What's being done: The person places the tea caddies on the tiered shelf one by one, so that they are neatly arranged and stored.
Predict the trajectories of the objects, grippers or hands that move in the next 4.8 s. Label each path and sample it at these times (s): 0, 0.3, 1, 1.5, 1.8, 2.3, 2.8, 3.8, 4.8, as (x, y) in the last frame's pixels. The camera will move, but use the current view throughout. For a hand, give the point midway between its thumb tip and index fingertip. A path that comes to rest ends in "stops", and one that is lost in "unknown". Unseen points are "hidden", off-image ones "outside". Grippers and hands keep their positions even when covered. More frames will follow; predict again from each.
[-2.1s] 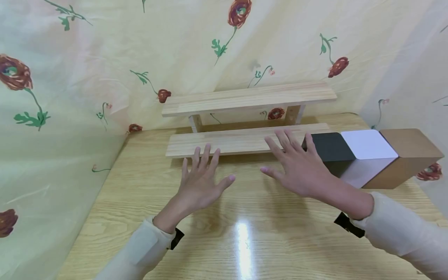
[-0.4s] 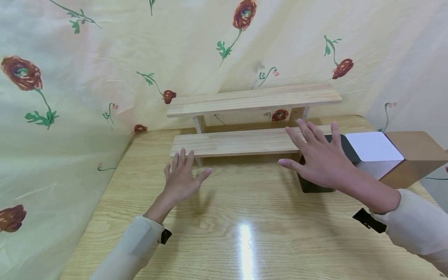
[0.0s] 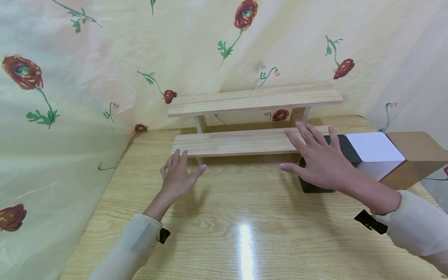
black tea caddy: (329, 163) (329, 163) (329, 163) (329, 163) (329, 163) (329, 163) (327, 162) (325, 163) (302, 155)
right hand: (291, 148) (293, 149) (305, 149) (316, 148) (321, 151) (323, 153) (323, 154) (323, 156) (299, 151)

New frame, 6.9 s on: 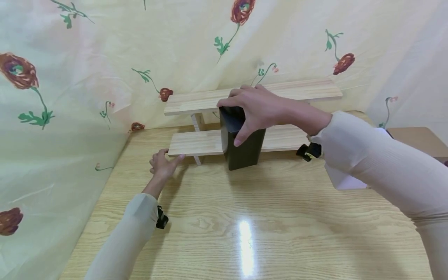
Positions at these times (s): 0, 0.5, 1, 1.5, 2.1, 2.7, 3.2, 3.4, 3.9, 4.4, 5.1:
black tea caddy: (242, 138) (224, 131) (212, 128) (202, 126) (198, 128) stops
right hand: (233, 126) (212, 119) (201, 113) (192, 113) (186, 116) (185, 116) (185, 115) (189, 113) (231, 117) (252, 125) (280, 138)

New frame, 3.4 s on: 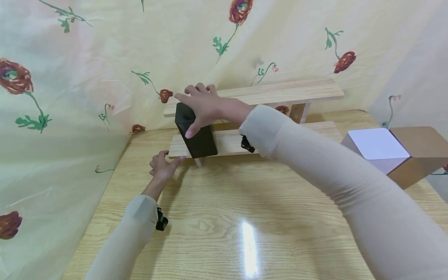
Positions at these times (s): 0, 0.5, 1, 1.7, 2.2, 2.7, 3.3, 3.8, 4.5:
white tea caddy: (372, 156) (372, 156) (372, 156) (372, 156) (372, 156) (372, 156) (372, 156) (356, 158) (334, 162)
right hand: (188, 115) (229, 119) (252, 126) (280, 139) (311, 145) (347, 145) (373, 150) (370, 149) (350, 154)

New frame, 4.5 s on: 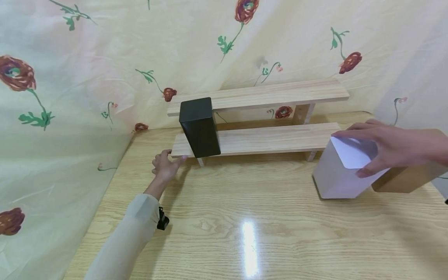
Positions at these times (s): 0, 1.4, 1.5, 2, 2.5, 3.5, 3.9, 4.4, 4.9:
white tea caddy: (349, 166) (310, 162) (308, 161) (297, 153) (288, 143) (267, 120) (262, 119) (256, 120) (255, 121)
right hand: (355, 156) (308, 149) (306, 148) (296, 141) (287, 127) (264, 102) (258, 101) (251, 104) (251, 105)

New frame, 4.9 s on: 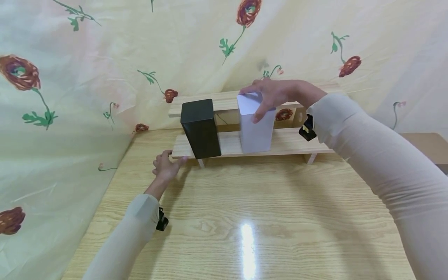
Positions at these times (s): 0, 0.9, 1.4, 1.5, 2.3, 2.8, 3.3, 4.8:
brown tea caddy: (420, 154) (420, 154) (420, 154) (420, 154) (420, 154) (420, 154) (420, 154) (405, 159)
right hand: (252, 106) (283, 102) (305, 110) (311, 111) (346, 126) (388, 133) (406, 144) (396, 143)

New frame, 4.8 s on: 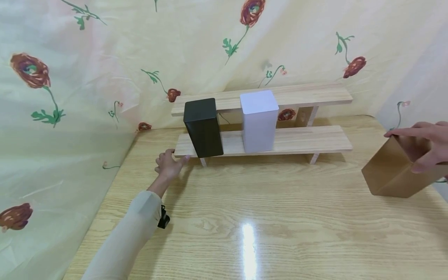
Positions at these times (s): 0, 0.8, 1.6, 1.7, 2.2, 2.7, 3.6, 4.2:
brown tea caddy: (405, 164) (376, 155) (361, 132) (357, 130) (339, 121) (324, 118) (317, 119) (318, 119)
right hand: (401, 147) (378, 140) (363, 116) (360, 113) (339, 103) (325, 97) (317, 101) (317, 100)

